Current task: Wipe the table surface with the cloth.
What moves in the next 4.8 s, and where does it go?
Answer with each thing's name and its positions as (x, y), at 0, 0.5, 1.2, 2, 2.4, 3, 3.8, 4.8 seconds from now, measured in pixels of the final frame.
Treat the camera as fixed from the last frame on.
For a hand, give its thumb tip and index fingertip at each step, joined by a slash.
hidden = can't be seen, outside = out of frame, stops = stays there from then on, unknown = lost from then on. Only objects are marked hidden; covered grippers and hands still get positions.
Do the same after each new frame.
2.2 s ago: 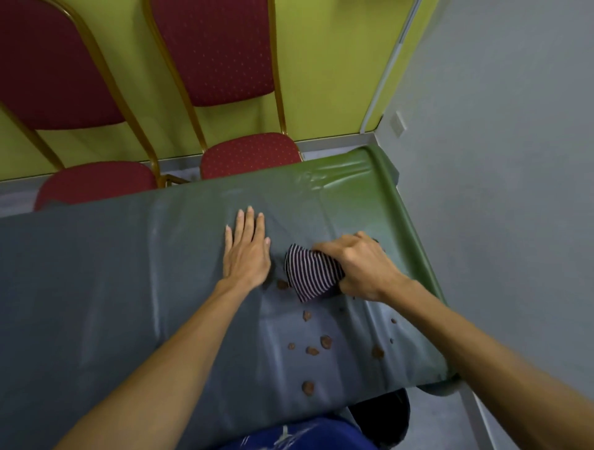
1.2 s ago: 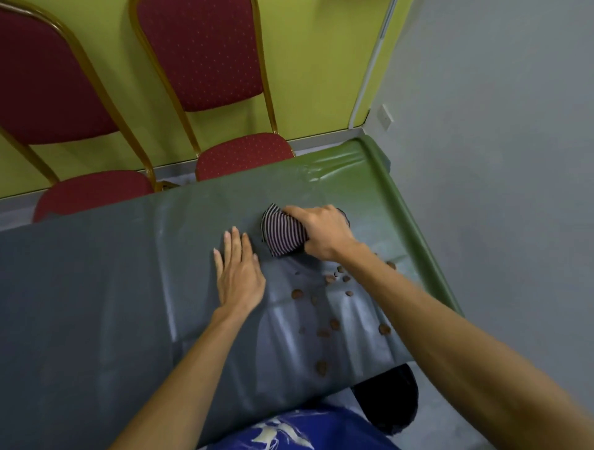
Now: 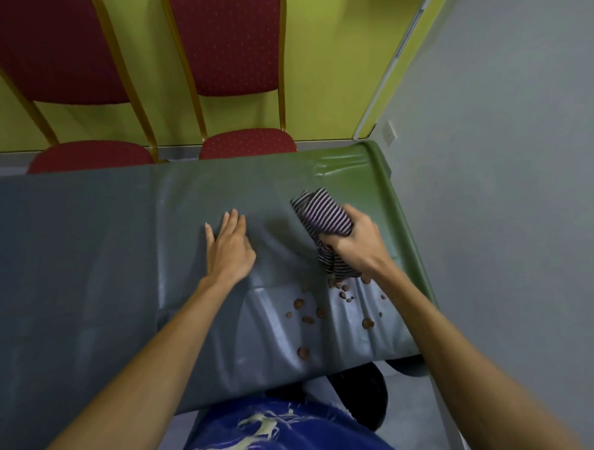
dark striped cloth: (329, 232) (269, 302) (313, 294) (310, 311) (320, 319) (283, 318) (288, 340) (374, 337)
brown crumbs: (339, 302) (339, 302) (362, 293) (369, 292) (367, 288) (370, 284) stops
left hand: (241, 236)/(237, 211) (210, 287)/(204, 263) (212, 294)/(202, 268) (244, 302)/(238, 273) (253, 305)/(247, 276) (249, 304)/(247, 271) stops
right hand: (323, 237)/(328, 220) (250, 289)/(262, 283) (315, 302)/(328, 264) (308, 325)/(326, 284) (327, 337)/(337, 294) (283, 336)/(299, 293) (293, 359)/(305, 315) (373, 342)/(402, 316)

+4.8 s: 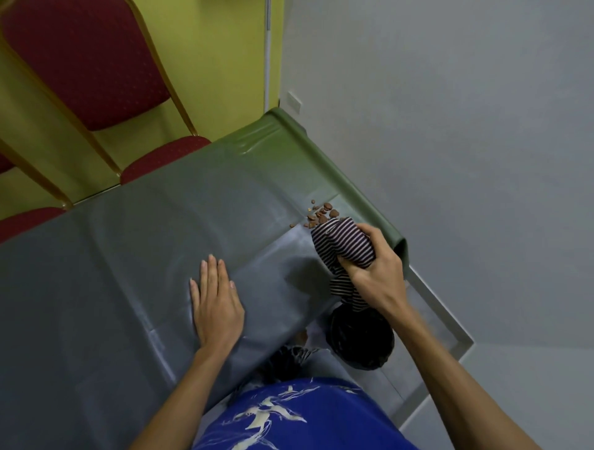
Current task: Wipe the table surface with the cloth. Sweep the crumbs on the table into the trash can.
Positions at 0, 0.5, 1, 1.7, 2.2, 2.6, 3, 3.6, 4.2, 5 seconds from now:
dark striped cloth: (343, 258) (264, 265) (262, 277) (241, 259) (244, 239) (250, 236) (246, 242) stops
left hand: (228, 285)/(215, 266) (225, 288)/(220, 260) (248, 263)/(230, 263) (265, 272)/(213, 252) (249, 252)/(219, 222) (256, 254)/(219, 223) (296, 299)/(284, 261) (359, 347)/(359, 319) (378, 351)/(379, 333) (338, 328)/(338, 314)
right hand: (342, 260)/(355, 228) (272, 286)/(267, 242) (260, 301)/(283, 270) (275, 277)/(271, 267) (290, 265)/(286, 258) (291, 265)/(291, 252) (313, 294)/(308, 281) (385, 348)/(380, 333) (413, 363)/(408, 352) (377, 361)/(384, 343)

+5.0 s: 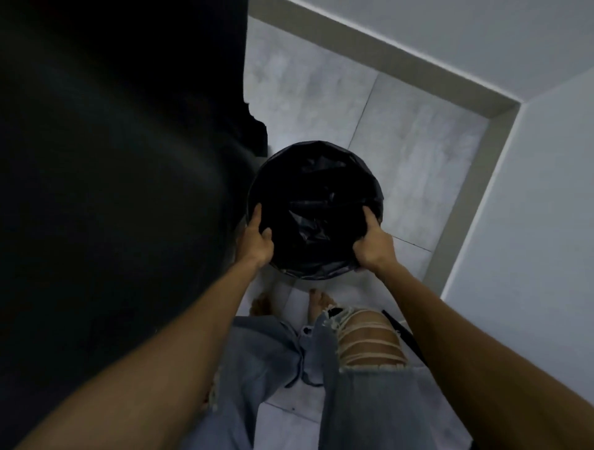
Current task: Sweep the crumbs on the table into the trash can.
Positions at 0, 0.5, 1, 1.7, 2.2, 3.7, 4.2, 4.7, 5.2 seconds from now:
trash can with black liner: (315, 210) (348, 295) hidden hidden hidden hidden hidden hidden hidden
left hand: (267, 230)/(257, 203) (167, 420)/(138, 282) unknown
right hand: (364, 241)/(366, 202) (545, 370)/(507, 226) unknown

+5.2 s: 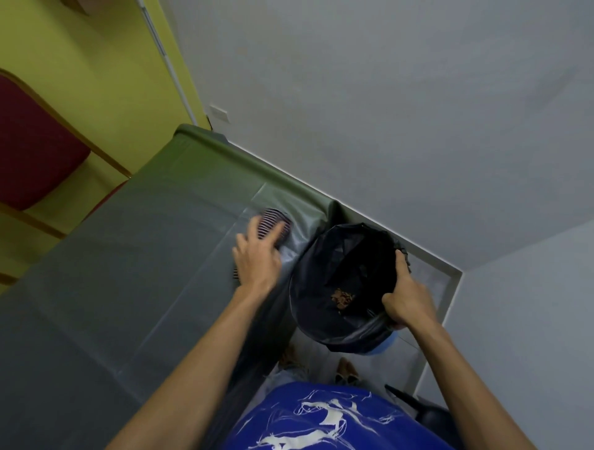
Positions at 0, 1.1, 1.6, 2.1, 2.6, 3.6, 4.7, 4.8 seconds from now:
dark striped cloth: (265, 236) (303, 245) (288, 244) (251, 218) (305, 263) (246, 251) stops
trash can with black liner: (349, 288) (352, 290) (351, 292) (349, 294) (353, 294) (384, 304) (380, 308) (374, 303)
left hand: (270, 250)/(281, 221) (299, 253)/(302, 221) (286, 255)/(293, 227) (249, 227)/(252, 202) (300, 258)/(298, 230) (326, 301)/(327, 270) (344, 308)/(350, 285) (341, 304)/(345, 283)
right hand: (394, 300)/(400, 248) (405, 304)/(404, 251) (405, 306)/(402, 254) (405, 312)/(406, 258) (402, 314)/(405, 260) (449, 338)/(446, 285) (403, 324)/(414, 304) (398, 320)/(407, 300)

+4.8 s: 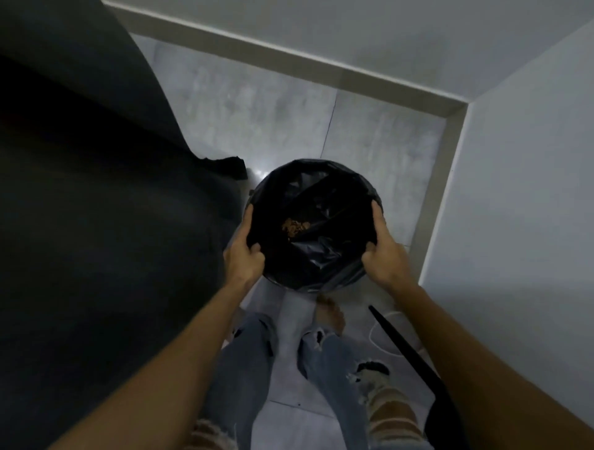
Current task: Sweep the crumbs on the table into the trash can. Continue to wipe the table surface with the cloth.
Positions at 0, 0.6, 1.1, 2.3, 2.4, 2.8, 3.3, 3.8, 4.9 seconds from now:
trash can with black liner: (315, 225) (294, 207) (281, 198) stops
left hand: (252, 250)/(249, 205) (255, 235)/(237, 195) (176, 333)/(92, 187) unknown
right hand: (367, 243)/(378, 199) (347, 220)/(359, 189) (268, 279)/(296, 148) unknown

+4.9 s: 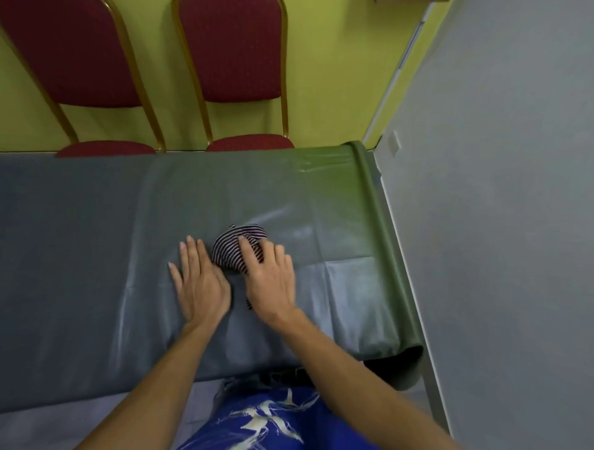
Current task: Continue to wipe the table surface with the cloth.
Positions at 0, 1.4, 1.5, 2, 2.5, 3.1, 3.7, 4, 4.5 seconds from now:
dark striped cloth: (241, 255) (225, 185) (249, 175) (257, 181) (343, 185) (329, 244) (364, 255) (312, 291) (291, 305)
left hand: (210, 268)/(195, 246) (202, 228)/(186, 212) (202, 227)/(186, 212) (203, 229)/(186, 213) (205, 230)/(189, 213) (211, 241)/(200, 218) (261, 283)/(249, 259) stops
right hand: (251, 270)/(247, 236) (241, 193)/(227, 162) (266, 184)/(256, 157) (263, 190)/(264, 161) (343, 192)/(357, 171) (330, 258)/(344, 230) (363, 268)/(382, 244) (326, 312)/(321, 275) (302, 331)/(302, 289)

